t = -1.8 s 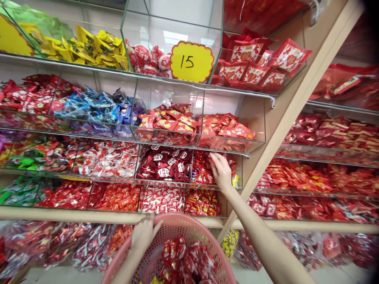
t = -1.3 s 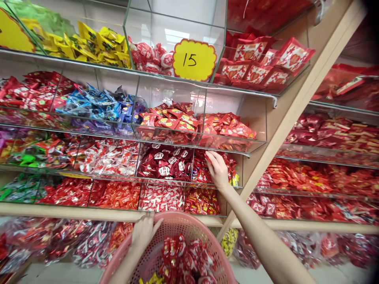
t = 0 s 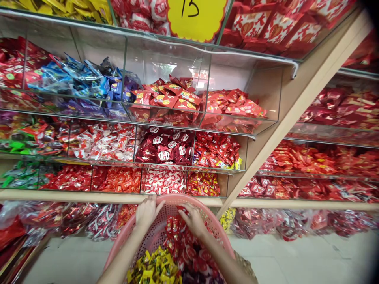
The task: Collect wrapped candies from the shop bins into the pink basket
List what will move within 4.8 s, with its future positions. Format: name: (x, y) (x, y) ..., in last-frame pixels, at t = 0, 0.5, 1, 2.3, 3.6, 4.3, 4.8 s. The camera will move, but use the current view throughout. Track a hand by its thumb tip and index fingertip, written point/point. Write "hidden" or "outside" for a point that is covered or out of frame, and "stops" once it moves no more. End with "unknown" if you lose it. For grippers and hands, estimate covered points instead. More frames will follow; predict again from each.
pink plastic basket: (170, 249) (170, 249) (170, 250) (169, 250) (170, 256) (176, 254) (179, 245)
handful of red wrapped candies: (184, 211) (189, 208) (188, 212) (191, 214) (193, 219) (195, 217) (191, 221)
left hand: (163, 201)/(155, 198) (163, 200)/(155, 199) (163, 200)/(155, 199) (163, 200)/(155, 198) (164, 202)/(155, 201) (169, 203)/(161, 198) (169, 202)/(163, 198)
right hand: (181, 211)/(177, 206) (187, 206)/(184, 203) (184, 212)/(185, 212) (186, 212)/(184, 214) (191, 212)/(188, 210) (192, 221)/(191, 213) (190, 221)/(187, 212)

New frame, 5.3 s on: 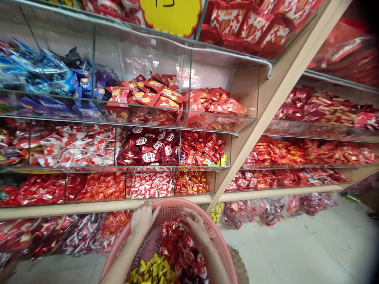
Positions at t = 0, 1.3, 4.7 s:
pink plastic basket: (169, 251) (168, 255) (226, 220)
left hand: (157, 207)/(151, 206) (157, 207)/(150, 206) (209, 205)/(202, 201)
right hand: (184, 218)/(183, 211) (180, 216)/(183, 225) unknown

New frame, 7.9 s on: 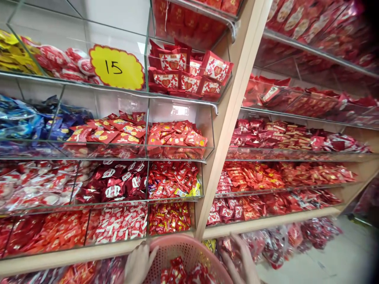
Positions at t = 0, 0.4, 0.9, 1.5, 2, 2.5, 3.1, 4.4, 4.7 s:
pink plastic basket: (181, 267) (178, 266) (173, 265) (170, 272) (169, 277) (168, 277) outside outside outside
handful of red wrapped candies: hidden hidden hidden hidden (163, 172) (163, 171) (164, 188) (181, 257) (180, 252)
right hand: (224, 245)/(228, 227) (172, 193)/(172, 173) (161, 180)/(159, 159) (158, 177)/(156, 162) (159, 176)/(153, 163) (161, 170)/(152, 162) (165, 196)/(159, 182) (179, 260)/(176, 257) (177, 256)/(173, 256)

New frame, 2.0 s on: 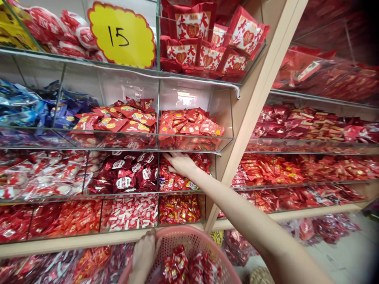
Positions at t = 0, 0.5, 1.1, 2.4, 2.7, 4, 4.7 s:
pink plastic basket: (180, 263) (179, 264) (180, 281) outside (179, 272) outside (176, 281)
handful of red wrapped candies: (173, 163) (173, 162) (176, 181) (192, 246) (191, 242) (194, 242) hidden
right hand: (169, 168)/(163, 154) (171, 161)/(162, 153) (178, 189)/(171, 174) (190, 249)/(187, 246) (188, 245)/(184, 245) (189, 244)/(190, 241) (188, 244)/(185, 231)

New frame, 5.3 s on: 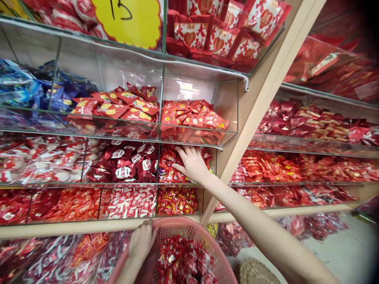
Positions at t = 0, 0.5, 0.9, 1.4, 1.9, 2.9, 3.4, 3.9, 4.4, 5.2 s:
pink plastic basket: (174, 260) (174, 255) (174, 254) (174, 253) (174, 254) (174, 254) (174, 254) (174, 261) (171, 277) (171, 278)
handful of red wrapped candies: hidden hidden hidden hidden (180, 153) (178, 153) (176, 154) (177, 160) (191, 226) (184, 236)
right hand: (174, 164)/(176, 148) (168, 160)/(171, 145) (169, 158)/(172, 145) (173, 157)/(171, 145) (178, 154)/(172, 143) (175, 152)/(169, 143) (174, 154)/(166, 144) (176, 162)/(168, 151) (191, 230)/(188, 220) (181, 240)/(179, 236)

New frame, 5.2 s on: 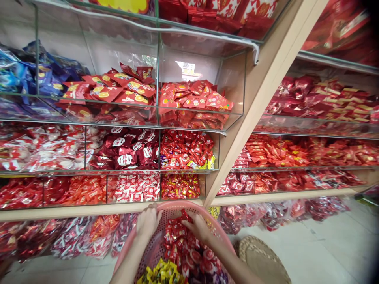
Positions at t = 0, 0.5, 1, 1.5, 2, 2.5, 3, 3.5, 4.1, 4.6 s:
pink plastic basket: (176, 252) (176, 251) (175, 251) (176, 253) (176, 253) (176, 253) (176, 249) (178, 247) (177, 241) (177, 241)

